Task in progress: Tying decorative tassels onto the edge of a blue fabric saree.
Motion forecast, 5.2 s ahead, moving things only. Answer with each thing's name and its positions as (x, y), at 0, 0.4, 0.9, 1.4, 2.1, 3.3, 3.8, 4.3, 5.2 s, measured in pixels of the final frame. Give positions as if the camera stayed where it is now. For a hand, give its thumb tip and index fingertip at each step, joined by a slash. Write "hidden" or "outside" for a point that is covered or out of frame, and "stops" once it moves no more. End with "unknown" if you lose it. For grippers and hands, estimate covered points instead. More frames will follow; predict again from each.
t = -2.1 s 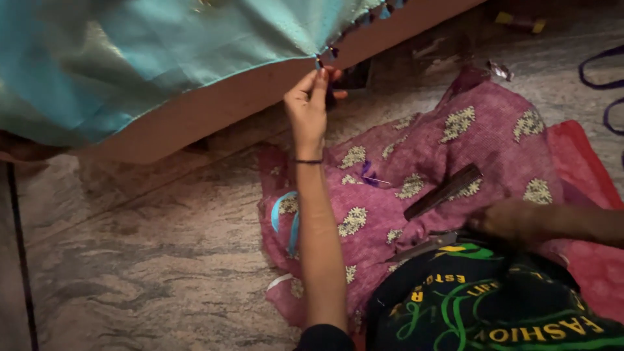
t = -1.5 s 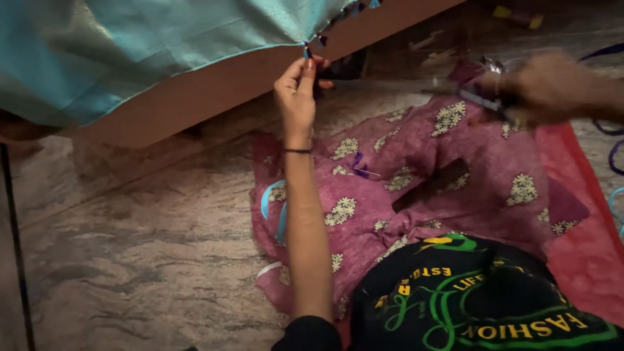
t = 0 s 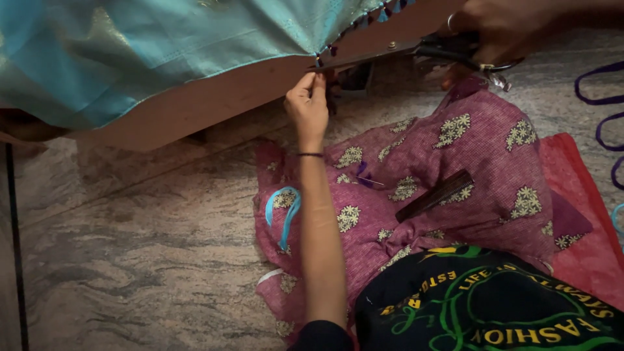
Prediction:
black-handled scissors: (424, 51) (421, 66) (453, 242) (453, 246) (455, 250) stops
purple thread bundle with needle: (329, 93) (324, 93) (315, 90) (360, 113) (446, 131) (447, 136) stops
blue saree with tassels: (166, 44) (156, 39) (156, 39) (156, 39) (156, 39) (171, 42) (187, 31) (186, 27) (191, 28)
left hand: (319, 74)/(317, 75) (314, 74)/(321, 69) (310, 78)/(321, 74) (346, 95)/(354, 91) (313, 91)/(313, 96) (291, 63)/(291, 61) (305, 75)/(309, 72) (289, 75)/(295, 70) (310, 74)/(311, 69)
right hand: (453, 87)/(470, 59) (470, 98)/(460, 70) (470, 252)/(463, 232) (381, 139)/(384, 149) (490, 151)/(495, 148) (462, 77)/(472, 60) outside outside outside

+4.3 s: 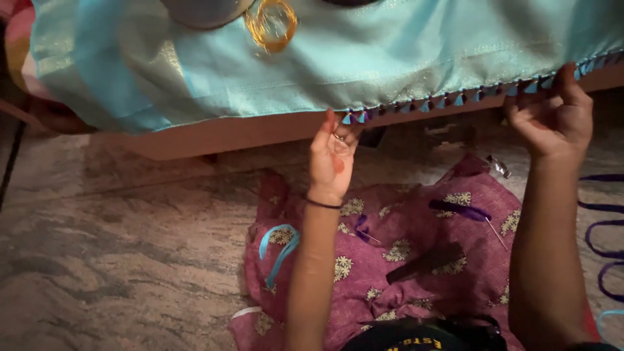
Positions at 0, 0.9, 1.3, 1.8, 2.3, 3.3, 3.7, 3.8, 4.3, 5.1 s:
blue saree with tassels: (273, 63) (276, 65) (277, 64) (275, 67) (271, 73) (282, 63) (280, 59) (279, 58) (293, 54) (294, 50)
left hand: (332, 119)/(338, 116) (351, 123)/(352, 119) (362, 119)/(360, 116) (349, 122)/(355, 118) (361, 123)/(360, 123) (367, 123)/(362, 130) (388, 118)/(389, 118) (388, 116)/(385, 122) (342, 120)/(380, 103) (389, 113)/(396, 109)
right hand: (574, 65)/(560, 69) (573, 65)/(558, 71) (571, 70)/(558, 79) (564, 72)/(553, 78) (561, 74)/(549, 82) (572, 72)/(560, 80) (565, 75)/(554, 80) (566, 76)/(555, 81) (503, 80)/(489, 94) (456, 117)/(452, 109)

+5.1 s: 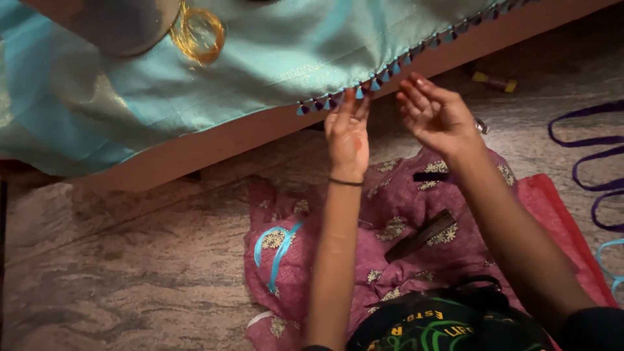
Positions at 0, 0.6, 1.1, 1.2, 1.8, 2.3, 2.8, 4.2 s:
blue saree with tassels: (210, 76) (212, 73) (222, 68) (222, 69) (206, 67) (199, 77) (209, 72) (204, 80)
left hand: (346, 101)/(353, 95) (375, 93)/(372, 91) (377, 90)/(374, 97) (362, 84)/(370, 83) (366, 78)/(372, 82) (325, 99)/(339, 87) (294, 123)/(334, 77) (353, 103)/(353, 114)
right hand: (418, 88)/(413, 79) (445, 92)/(440, 87) (468, 103)/(466, 102) (468, 107)/(466, 106) (437, 141)/(433, 141) (469, 95)/(463, 94) (529, 14)/(504, 27) (554, 21)/(547, 27)

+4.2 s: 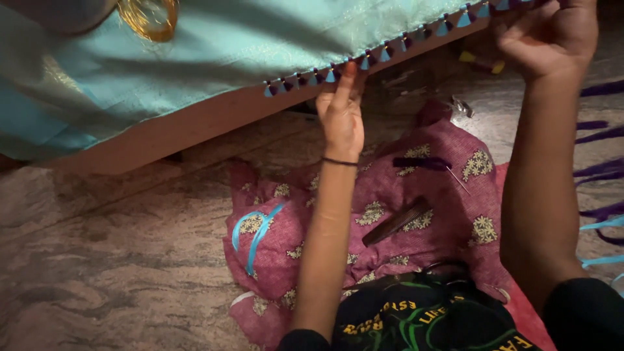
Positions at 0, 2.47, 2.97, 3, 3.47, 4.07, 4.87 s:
blue saree with tassels: (185, 54) (142, 100) (140, 81) (140, 79) (165, 56) (186, 40) (165, 60)
left hand: (347, 83)/(347, 95) (271, 77)/(273, 75) (264, 76)/(273, 69) (264, 76)/(274, 67) (291, 60)/(302, 60) (275, 80)/(280, 69) (270, 78)/(269, 75)

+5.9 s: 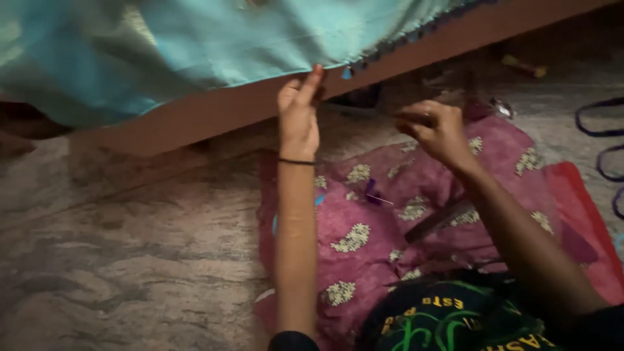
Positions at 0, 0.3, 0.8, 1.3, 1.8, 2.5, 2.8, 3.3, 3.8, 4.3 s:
purple thread bundle with needle: (402, 125) (346, 124) (350, 112) (350, 115) (351, 114) (341, 121) (349, 113) (350, 118) (330, 119) (328, 117)
blue saree with tassels: (205, 47) (221, 45) (212, 43) (214, 48) (213, 50) (212, 52) (208, 52) (208, 56) (209, 52) (231, 45)
left hand: (313, 72)/(313, 81) (330, 76)/(332, 83) (327, 80)/(331, 83) (328, 81)/(330, 91) (328, 81)/(333, 80) (326, 79)/(331, 83) (328, 79)/(330, 84) (327, 80)/(330, 84) (330, 79)/(331, 82) (314, 72)/(325, 79)
right hand: (402, 124)/(401, 113) (352, 102)/(349, 97) (348, 97)/(349, 96) (348, 96)/(352, 95) (348, 97)/(352, 97) (339, 96)/(338, 93) (349, 97)/(348, 94) (349, 96)/(350, 95) (340, 91)/(341, 81) (335, 88)/(330, 79)

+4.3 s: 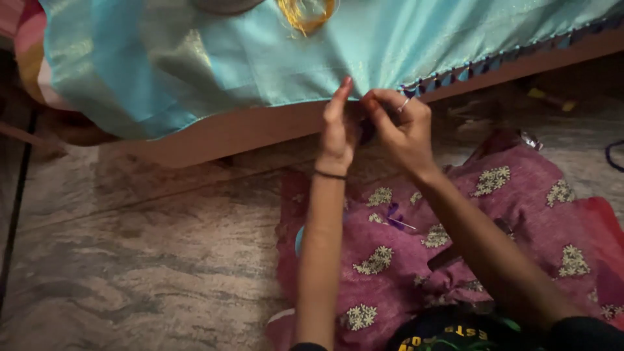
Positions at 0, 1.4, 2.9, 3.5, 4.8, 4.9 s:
purple thread bundle with needle: (367, 127) (367, 112) hidden (370, 125) (357, 106) (350, 104)
blue saree with tassels: (273, 57) (269, 57) (274, 66) (244, 66) (134, 134) hidden
left hand: (348, 86)/(358, 93) (366, 108)/(373, 93) (372, 106)/(377, 86) (362, 109)/(354, 114) (295, 158)/(305, 147) (280, 177)/(290, 168)
right hand: (370, 101)/(366, 93) (383, 88)/(381, 90) unknown

